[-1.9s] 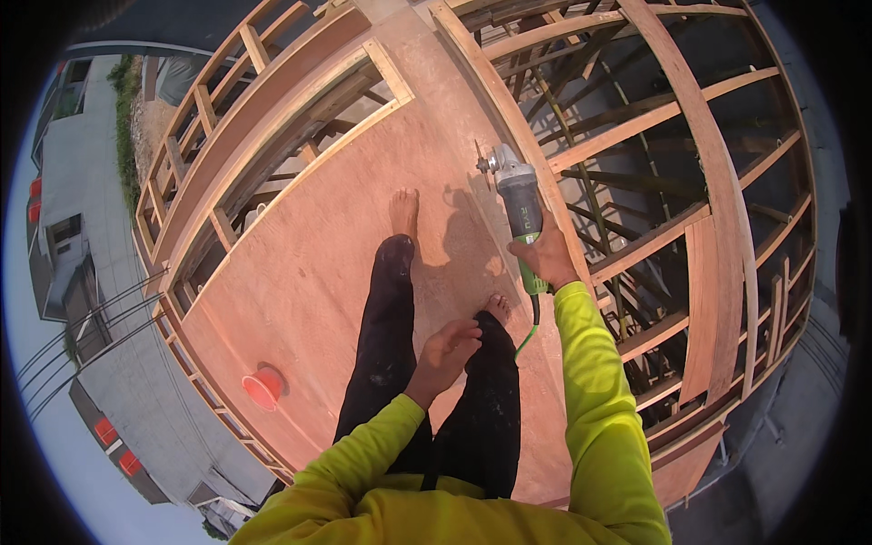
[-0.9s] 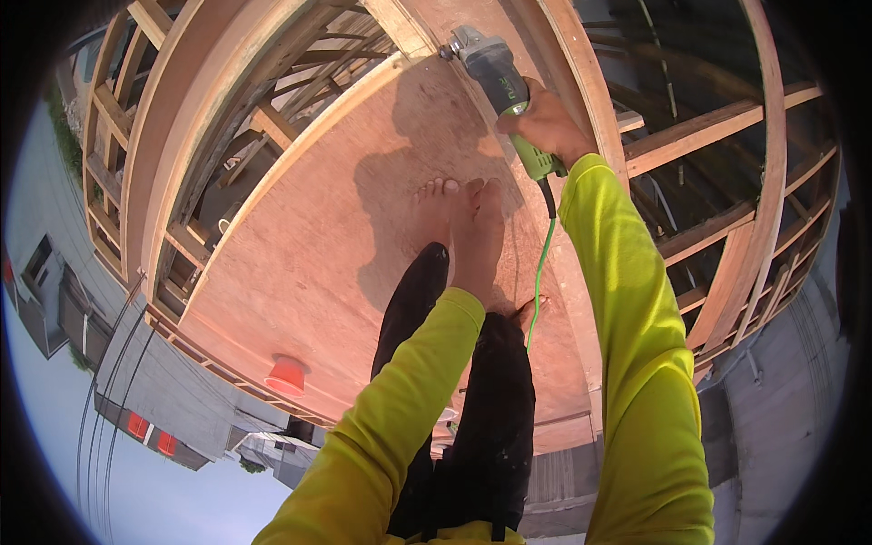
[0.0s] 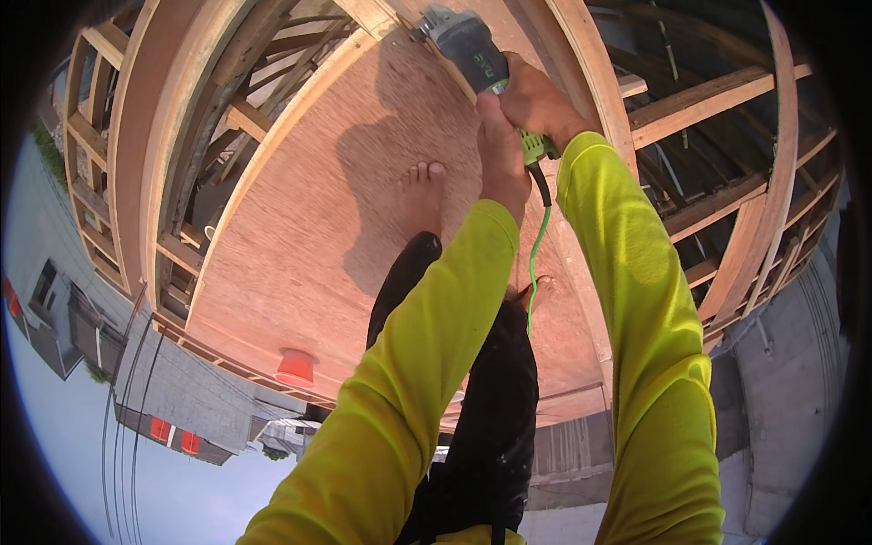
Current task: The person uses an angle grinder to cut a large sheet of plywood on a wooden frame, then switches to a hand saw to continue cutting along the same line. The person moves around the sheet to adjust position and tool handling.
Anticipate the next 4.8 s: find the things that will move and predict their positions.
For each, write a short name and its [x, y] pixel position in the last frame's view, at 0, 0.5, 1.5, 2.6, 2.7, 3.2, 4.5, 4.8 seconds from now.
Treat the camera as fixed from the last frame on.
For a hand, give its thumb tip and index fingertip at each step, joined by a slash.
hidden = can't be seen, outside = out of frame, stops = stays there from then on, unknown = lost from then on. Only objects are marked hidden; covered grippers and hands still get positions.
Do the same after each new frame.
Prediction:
green and grey corded angle grinder: [485, 71] [501, 95] [485, 63] [530, 137] [533, 141] [543, 161] [564, 219] [570, 225]
left hand: [474, 89]/[511, 94] [497, 122]/[531, 126] [557, 134]/[528, 95] [584, 204]/[560, 167] [585, 208]/[561, 170] [589, 226]/[568, 191] [596, 270]/[585, 242] [598, 278]/[585, 248]
right hand: [486, 100]/[501, 62] [506, 135]/[519, 96] [488, 105]/[503, 65] [530, 172]/[543, 129] [532, 176]/[545, 132] [542, 193]/[555, 151] [561, 249]/[574, 207] [566, 254]/[578, 213]

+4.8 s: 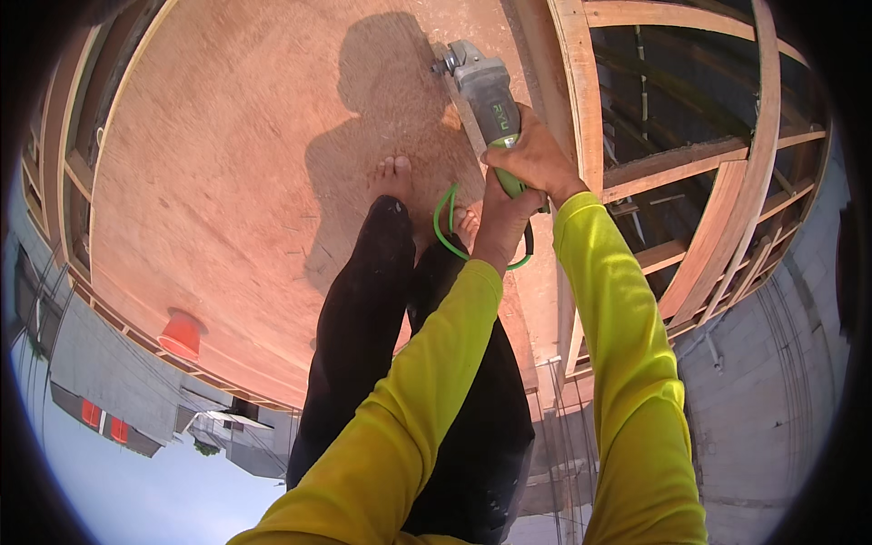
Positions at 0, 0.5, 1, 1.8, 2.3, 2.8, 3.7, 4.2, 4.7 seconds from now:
green and grey corded angle grinder: [496, 114] [509, 134] [498, 107] [497, 128] [498, 133] [499, 135] [512, 163] [503, 141] [500, 144]
left hand: [540, 192]/[519, 155] [542, 214]/[519, 170] [538, 184]/[519, 150] [539, 200]/[524, 169] [540, 203]/[523, 168] [542, 204]/[518, 163] [545, 229]/[528, 194] [541, 213]/[525, 178] [541, 207]/[525, 174]
right hand: [489, 152]/[510, 107] [498, 168]/[519, 121] [490, 143]/[503, 94] [490, 165]/[508, 116] [492, 170]/[512, 122] [494, 172]/[513, 125] [503, 197]/[522, 148] [492, 175]/[510, 127] [493, 179]/[513, 132]

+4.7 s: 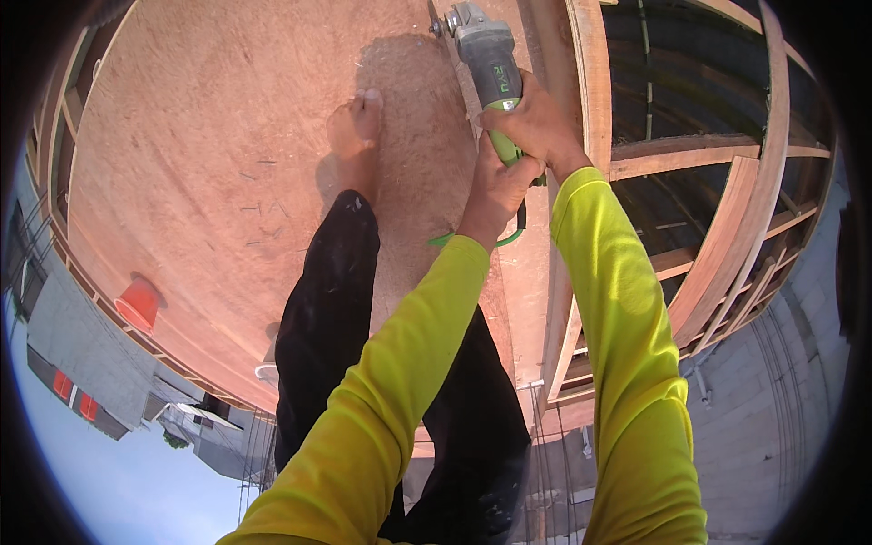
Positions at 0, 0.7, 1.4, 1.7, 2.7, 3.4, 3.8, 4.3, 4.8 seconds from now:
green and grey corded angle grinder: [496, 80] [502, 98] [507, 97] [505, 99] [505, 103] [508, 125] [518, 189] [531, 244] [515, 250]
left hand: [542, 155]/[524, 120] [543, 175]/[524, 139] [549, 180]/[523, 137] [546, 180]/[525, 140] [545, 180]/[525, 144] [543, 203]/[530, 168] [545, 261]/[532, 228] [525, 313]/[524, 286] [415, 248]/[414, 235]
right hand: [485, 117]/[512, 77] [491, 135]/[517, 94] [495, 136]/[520, 95] [492, 138]/[519, 101] [491, 141]/[518, 103] [495, 162]/[521, 122] [508, 225]/[531, 182] [520, 279]/[551, 238] [501, 282]/[531, 237]

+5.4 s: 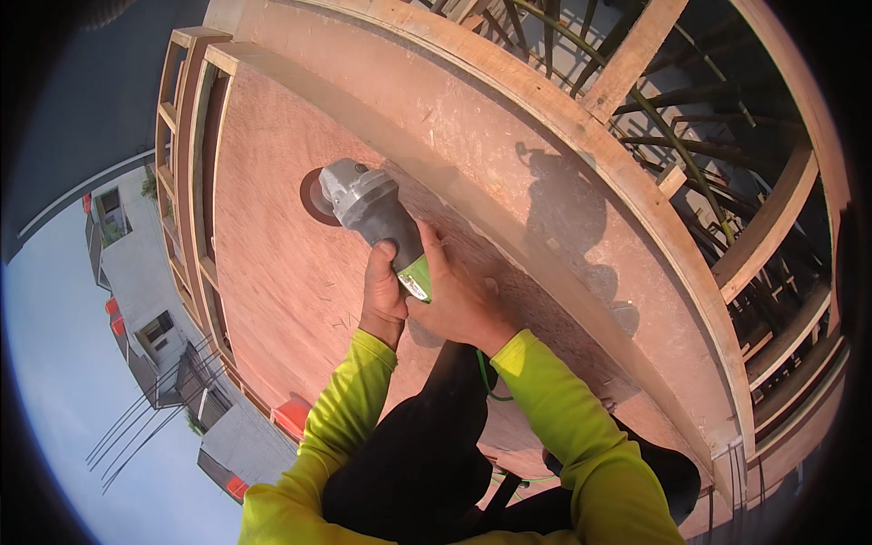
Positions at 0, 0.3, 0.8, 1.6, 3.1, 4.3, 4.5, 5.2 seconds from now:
green and grey corded angle grinder: [390, 232] [373, 218] [361, 192] [435, 156] [410, 171] [415, 132] [423, 126] [353, 102]
left hand: [390, 240]/[415, 224] [356, 221]/[391, 207] [339, 191]/[376, 183] [461, 157]/[457, 157] [402, 174]/[431, 161] [370, 175]/[334, 180] [362, 161]/[323, 181] [387, 173]/[343, 193]
right hand: [416, 298]/[430, 221] [407, 292]/[413, 220] [389, 262]/[400, 187] [467, 234]/[463, 157] [438, 245]/[428, 182] [436, 177]/[430, 107] [443, 169]/[436, 105] [354, 139]/[368, 83]

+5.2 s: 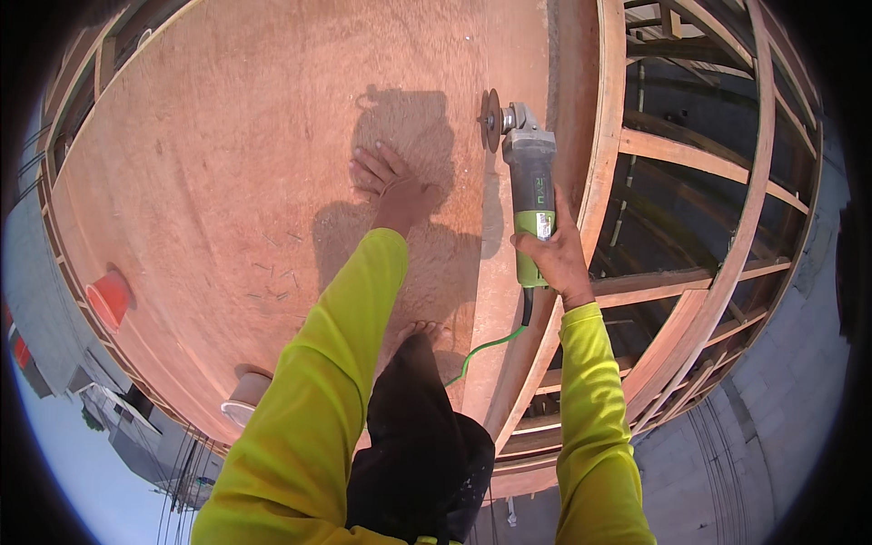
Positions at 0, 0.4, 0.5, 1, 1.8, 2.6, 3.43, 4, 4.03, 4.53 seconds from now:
green and grey corded angle grinder: [531, 191] [537, 151] [540, 136] [520, 256] [505, 460] [524, 506] [460, 527] [399, 525] [394, 519] [352, 464]
left hand: [436, 187]/[373, 148] [434, 195]/[377, 155] [433, 195]/[375, 155] [420, 179]/[357, 140] [455, 256]/[460, 250] [428, 483]/[414, 479] [412, 510]/[411, 493] [369, 527]/[380, 514] [366, 524]/[379, 512] [379, 453]/[389, 447]
right hand: [516, 239]/[547, 183] [521, 187]/[548, 139] [521, 169]/[547, 125] [512, 305]/[539, 258] [452, 468]/[468, 448] [453, 475]/[456, 459] [431, 502]/[427, 493] [387, 512]/[382, 499] [385, 505]/[378, 493] [354, 454]/[346, 444]

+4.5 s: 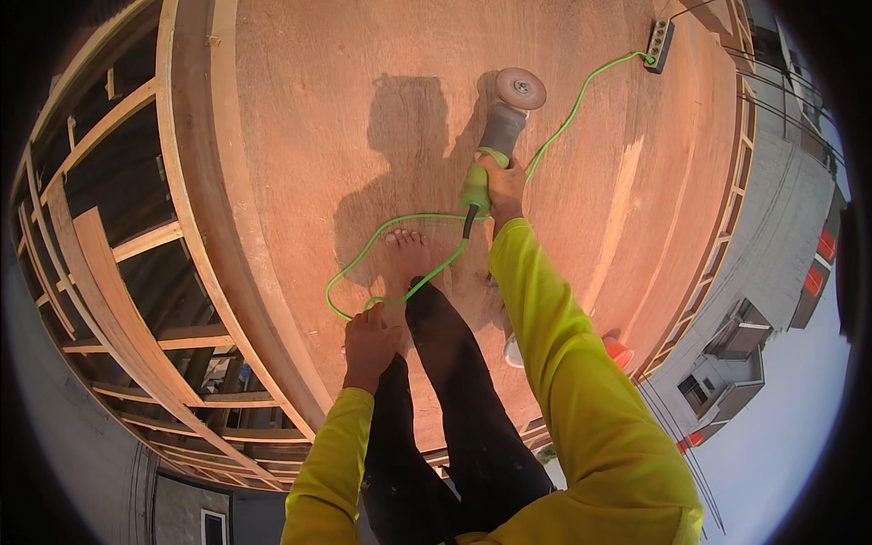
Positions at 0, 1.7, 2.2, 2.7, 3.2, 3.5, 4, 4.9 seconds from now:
green and grey corded angle grinder: [496, 143] [559, 130] hidden hidden hidden hidden hidden hidden
left hand: [398, 329]/[383, 303] [293, 483]/[272, 475] [168, 441]/[175, 429] [33, 264]/[54, 268] unknown

